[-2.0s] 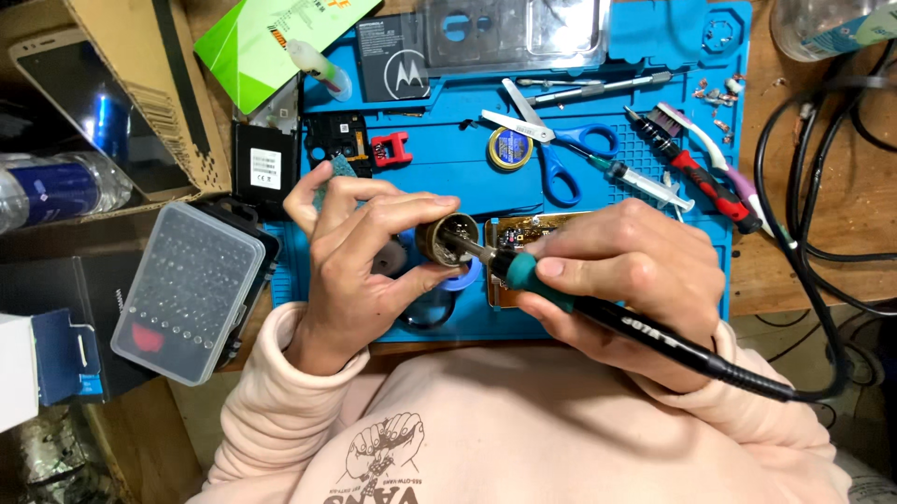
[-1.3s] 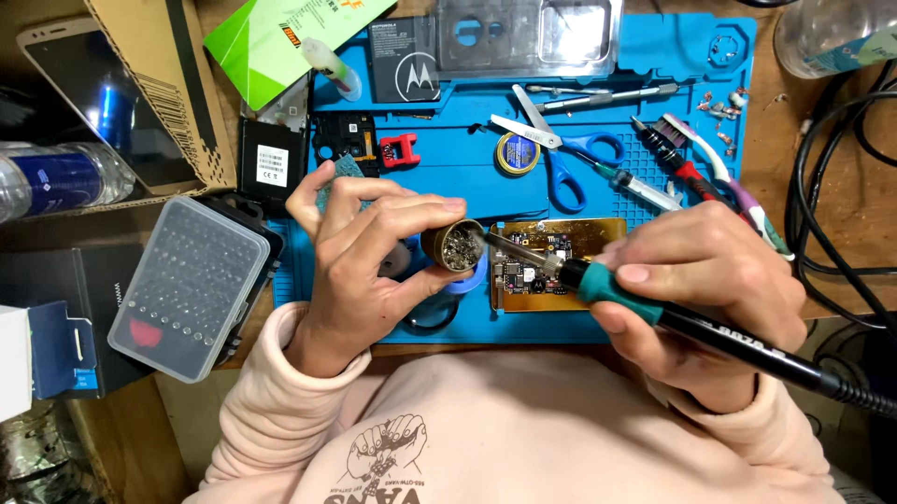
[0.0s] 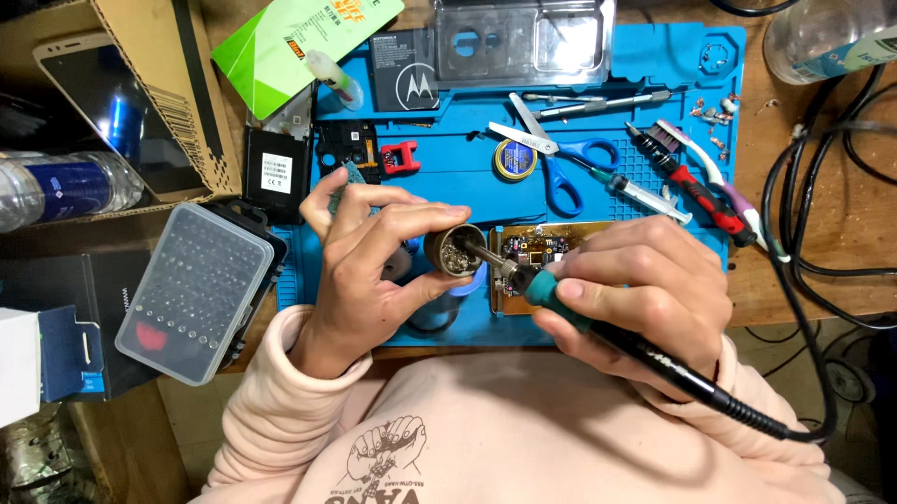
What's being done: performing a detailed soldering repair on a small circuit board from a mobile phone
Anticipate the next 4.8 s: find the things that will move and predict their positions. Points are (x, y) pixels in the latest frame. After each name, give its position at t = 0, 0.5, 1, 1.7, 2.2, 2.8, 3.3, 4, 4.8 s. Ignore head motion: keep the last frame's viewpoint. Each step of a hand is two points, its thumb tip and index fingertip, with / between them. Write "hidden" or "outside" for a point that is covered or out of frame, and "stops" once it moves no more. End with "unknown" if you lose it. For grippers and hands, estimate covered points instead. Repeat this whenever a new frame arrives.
soldering iron with teal grip: (549, 293) (546, 296) (548, 292) (559, 304) (548, 302) (555, 280) (798, 229) outside (823, 195)
small round tin of brass wool: (457, 251) (461, 253) (459, 258) (459, 254) (459, 254) (463, 251) (432, 213) (462, 187) (454, 179)
left hand: (472, 276)/(454, 221) (472, 273)/(459, 222) (469, 278)/(459, 226) (470, 282)/(458, 224) (473, 277)/(458, 224) (474, 276)/(464, 218) (455, 240)/(425, 188) (467, 209)/(456, 165) (303, 219)/(355, 192)
right hand: (538, 316)/(567, 293) (536, 321)/(560, 298) (543, 317)/(565, 300) (549, 325)/(578, 302) (537, 331)/(564, 306) (547, 296)/(577, 283) (850, 257)/(822, 217) outside (842, 238)/(773, 191)

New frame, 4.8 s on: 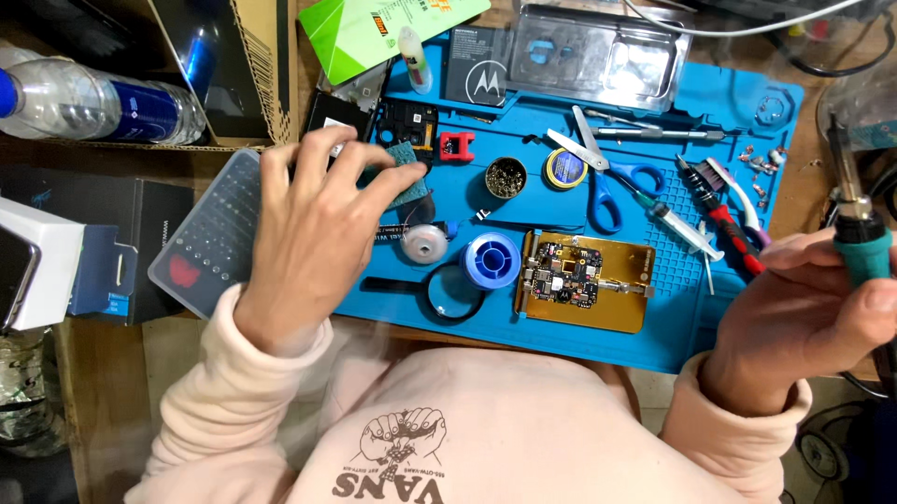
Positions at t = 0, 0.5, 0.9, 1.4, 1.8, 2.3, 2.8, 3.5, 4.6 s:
soldering iron with teal grip: (863, 252) (856, 266) (846, 284) (755, 298) (702, 278) (704, 273) (676, 281) (701, 318) (703, 338)
blue-green square sponge: (399, 175) (400, 187) (416, 148) (561, 191) (589, 184) (592, 187) (590, 201) (574, 210) (529, 199)
left hand: (361, 182)/(415, 166) (397, 158)/(402, 158) (401, 154)/(387, 124) (554, 176)/(520, 179) (564, 190)/(573, 177) (553, 188)/(579, 200) (567, 202)/(590, 185) (559, 201)/(573, 188) (502, 197)/(504, 175)
right hand: (878, 294)/(812, 242) (878, 295)/(875, 265) (875, 321)/(869, 268) (770, 336)/(790, 312) (712, 313)/(733, 288) (717, 306)/(732, 281) (676, 309)/(704, 295) (712, 350)/(732, 330) (715, 375)/(743, 357)

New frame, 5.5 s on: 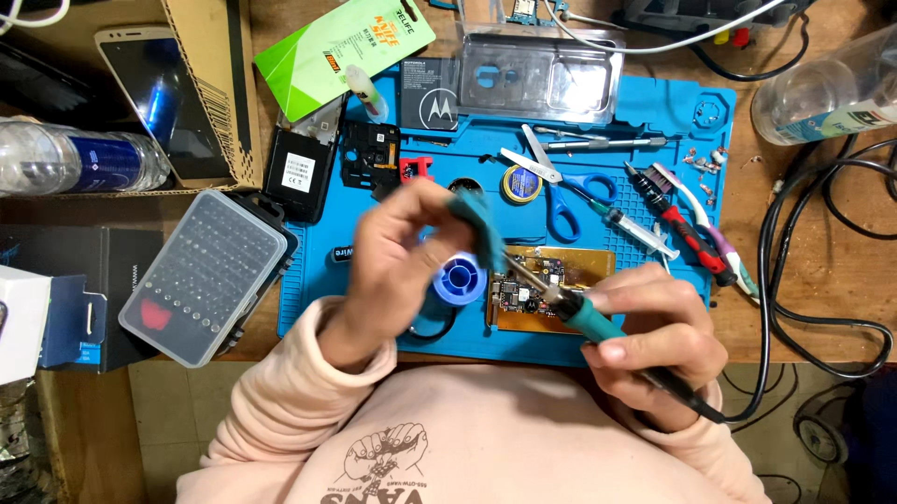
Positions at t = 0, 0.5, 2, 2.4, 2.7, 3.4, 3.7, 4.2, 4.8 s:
soldering iron with teal grip: (593, 322) (643, 266) (551, 260) (547, 261) (597, 272) (600, 254) (591, 248) (582, 235) (573, 232)
small round tin of brass wool: (465, 188) (465, 188) (491, 227) (481, 221) (472, 215) (478, 214) stops
blue-green square sponge: (479, 227) (371, 190) (364, 169) stops
left hand: (469, 229)/(473, 224) (367, 186)/(372, 162) (485, 238)/(471, 211) (484, 233)/(461, 207) (477, 228)/(455, 197) (475, 232)/(466, 197) (477, 234)/(470, 197) (476, 238)/(467, 197) (476, 242)/(466, 200)
right hand: (593, 350)/(610, 357) (639, 297)/(678, 274) (561, 288)/(574, 265) (561, 289)/(571, 265) (627, 299)/(635, 268) (630, 271)/(631, 247) (617, 266)/(623, 245) (605, 247)/(609, 225) (580, 239)/(596, 226)

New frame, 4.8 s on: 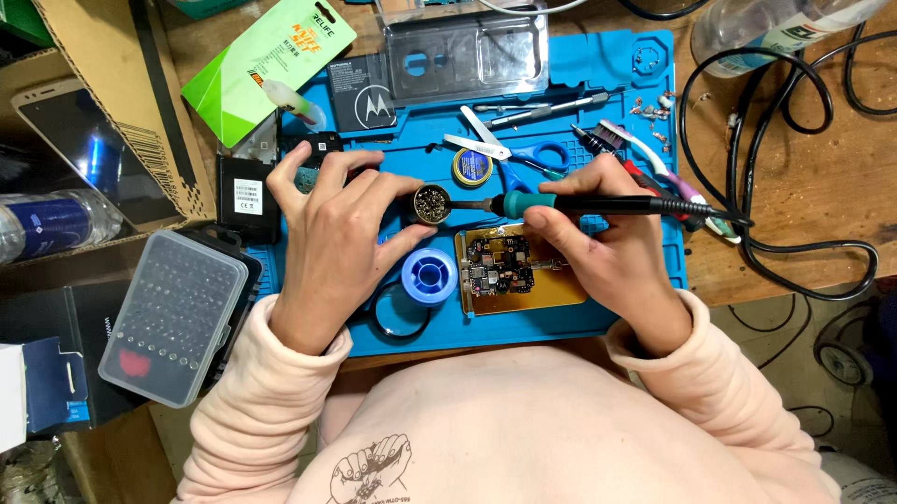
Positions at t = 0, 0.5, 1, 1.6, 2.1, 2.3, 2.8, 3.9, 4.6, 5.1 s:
soldering iron with teal grip: (527, 204) (519, 217) (524, 212) (521, 215) (519, 210) (517, 202) (527, 210) (526, 227) (476, 230) (474, 227)
right hand: (534, 210)/(549, 194) (523, 233)/(530, 208) (517, 225)/(562, 221) (513, 228)/(526, 204) (516, 229)/(514, 200) (541, 222)/(529, 189) (532, 218)/(551, 198) (544, 242)/(558, 214) (482, 250)/(489, 229) (484, 249)/(488, 225)

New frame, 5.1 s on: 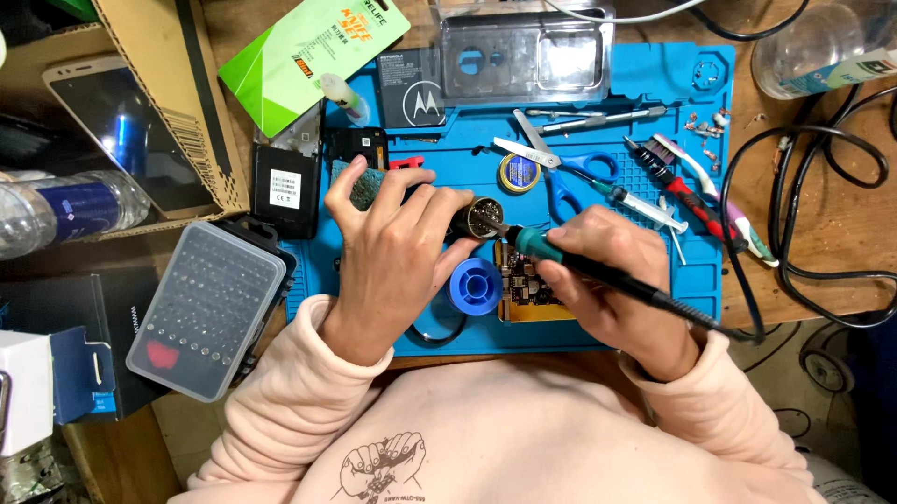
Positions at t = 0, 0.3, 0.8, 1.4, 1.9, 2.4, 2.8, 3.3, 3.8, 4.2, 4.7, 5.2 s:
soldering iron with teal grip: (537, 244) (580, 250) (574, 231) (596, 236) (543, 257) (565, 227) (557, 237) (542, 247) (551, 249) (531, 247) (535, 241) (536, 241)
right hand: (546, 267)/(552, 242) (594, 271)/(606, 243) (588, 243)/(599, 221) (612, 252)/(624, 219) (546, 279)/(556, 262) (577, 244)/(585, 214) (563, 254)/(577, 229) (541, 271)/(557, 251) (554, 276)/(570, 249) (531, 273)/(549, 259) (539, 263)/(549, 247) (539, 267)/(554, 254)

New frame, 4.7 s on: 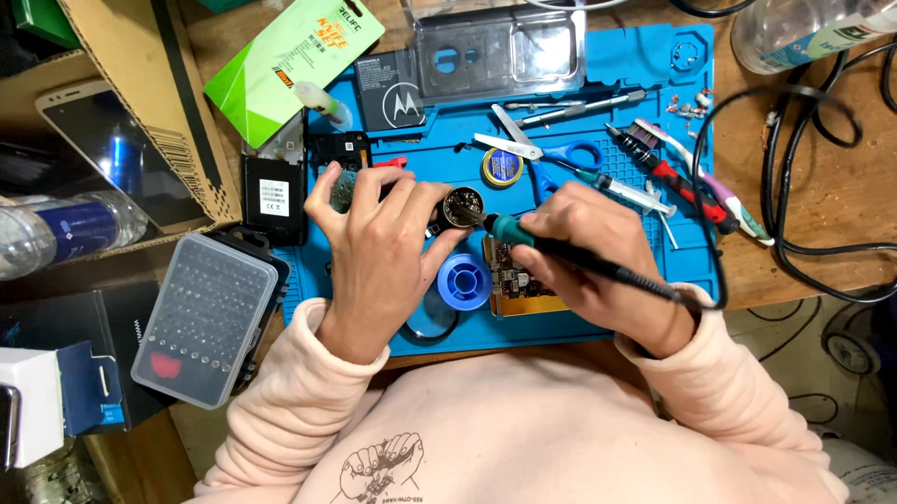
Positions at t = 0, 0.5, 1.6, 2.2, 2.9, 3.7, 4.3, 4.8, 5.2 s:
soldering iron with teal grip: (513, 231) (514, 231) (670, 240) (665, 290) (610, 286) (567, 284) (568, 318) (590, 320) (637, 296)
small round tin of brass wool: (461, 209) (462, 208) (432, 196) stops
blue-green square sponge: (342, 190) (342, 190) hidden (333, 191) (323, 182) (446, 241) (380, 214) (392, 233) (409, 232)
left hand: (467, 230)/(445, 198) (467, 229)/(445, 197) (401, 208)/(395, 167) (373, 237)/(352, 204) (300, 217)/(288, 197) (377, 272)/(403, 212) (344, 241)/(315, 197) (352, 260)/(336, 206) (380, 260)/(352, 215)
right hand: (518, 252)/(528, 236) (517, 256)/(533, 243) (695, 256)/(685, 225) (681, 316)/(693, 290) (622, 312)/(638, 288) (570, 307)/(592, 295) (570, 340)/(585, 346) (592, 350)/(621, 322) (665, 318)/(671, 284)

